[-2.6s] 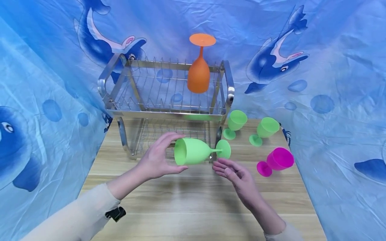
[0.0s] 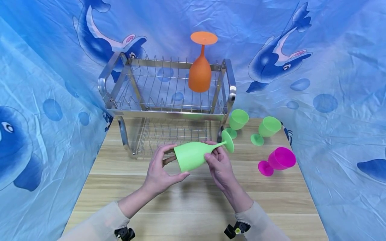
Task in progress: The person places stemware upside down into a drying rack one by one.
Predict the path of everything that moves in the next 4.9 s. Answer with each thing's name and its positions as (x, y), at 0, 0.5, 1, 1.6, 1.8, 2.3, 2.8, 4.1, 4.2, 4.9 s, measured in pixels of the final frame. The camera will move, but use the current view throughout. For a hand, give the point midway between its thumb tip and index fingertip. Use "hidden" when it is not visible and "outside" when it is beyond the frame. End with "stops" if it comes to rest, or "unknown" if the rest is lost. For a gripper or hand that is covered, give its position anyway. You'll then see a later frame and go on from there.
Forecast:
green plastic wine glass: (199, 154) (198, 154) (199, 154) (199, 153) (200, 151) (201, 148) (203, 135) (162, 64) (163, 67) (168, 71)
left hand: (178, 161) (179, 162) (180, 162) (180, 161) (181, 160) (178, 159) (155, 146) (119, 137) (118, 137) (126, 142)
right hand: (203, 150) (203, 149) (204, 148) (204, 146) (205, 145) (208, 141) (209, 124) (151, 54) (151, 57) (156, 62)

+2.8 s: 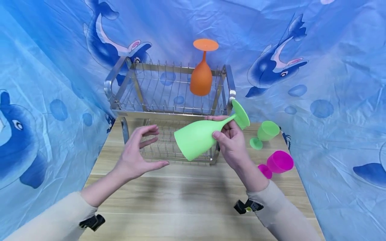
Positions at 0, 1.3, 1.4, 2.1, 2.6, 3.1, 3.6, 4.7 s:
green plastic wine glass: (203, 135) (166, 68) (167, 71) (171, 75) stops
left hand: (157, 146) (123, 136) (123, 136) (130, 141) (136, 143) (123, 129) (112, 121) (152, 141)
right hand: (210, 125) (156, 59) (156, 62) (161, 66) (162, 67) (164, 66) (172, 71) (256, 122)

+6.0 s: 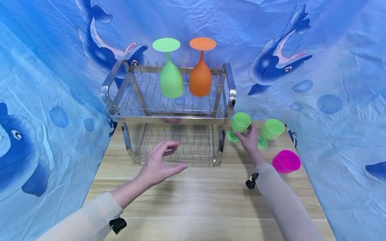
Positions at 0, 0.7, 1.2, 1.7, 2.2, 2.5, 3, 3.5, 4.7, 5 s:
green plastic wine glass: (239, 125) (240, 125) (248, 132) (252, 144) (241, 160) (228, 161) (214, 165) (205, 164) (195, 156) (196, 156)
left hand: (179, 157) (177, 161) (179, 161) (180, 161) (185, 161) (192, 163) (201, 164) (198, 165) (178, 159) (177, 160)
right hand: (240, 126) (239, 126) (247, 131) (252, 146) (241, 161) (228, 163) (212, 166) (203, 164) (211, 175) (208, 165)

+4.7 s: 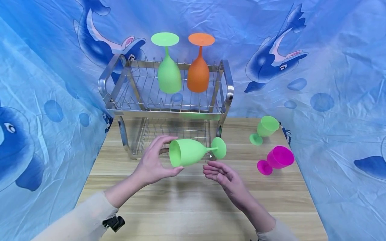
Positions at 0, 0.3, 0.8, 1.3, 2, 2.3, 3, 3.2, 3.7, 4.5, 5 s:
green plastic wine glass: (193, 151) (194, 151) (195, 149) (196, 149) (195, 148) (194, 148) (196, 146) (198, 147) (207, 141) (187, 102) (162, 70)
left hand: (176, 154) (175, 155) (176, 152) (176, 154) (175, 154) (174, 154) (175, 152) (171, 151) (124, 129) (87, 88) (95, 89)
right hand: (208, 169) (205, 160) (200, 149) (202, 141) (199, 140) (198, 140) (201, 138) (204, 137) (215, 131) (198, 87) (167, 52)

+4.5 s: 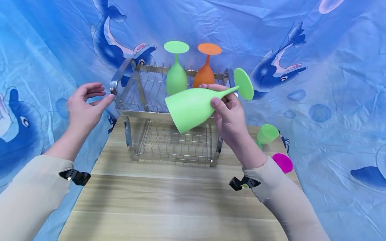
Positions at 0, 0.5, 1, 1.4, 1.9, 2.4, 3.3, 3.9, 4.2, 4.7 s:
green plastic wine glass: (199, 104) (178, 75) (153, 55) (143, 57) (143, 65) (145, 71) stops
left hand: (101, 88) (107, 90) (108, 89) (108, 89) (108, 90) (109, 90) (108, 90) (108, 90) (110, 90) (107, 95)
right hand: (208, 91) (182, 59) (149, 41) (130, 47) (127, 57) (135, 64) (132, 65) (137, 68) (161, 89) (236, 107)

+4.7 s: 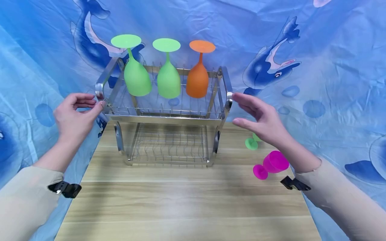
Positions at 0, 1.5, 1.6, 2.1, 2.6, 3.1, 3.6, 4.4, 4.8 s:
magenta plastic wine glass: (273, 164) (273, 164) (273, 164) (274, 160) (274, 159) (273, 158) (273, 156) (273, 153) (257, 160)
left hand: (92, 99) (122, 148) (124, 149) (135, 154) (139, 156) (142, 158) (145, 158) (165, 159) (192, 161)
right hand: (231, 108) (285, 160) (284, 162) (279, 164) (274, 162) (275, 162) (274, 159) (275, 155) (260, 155)

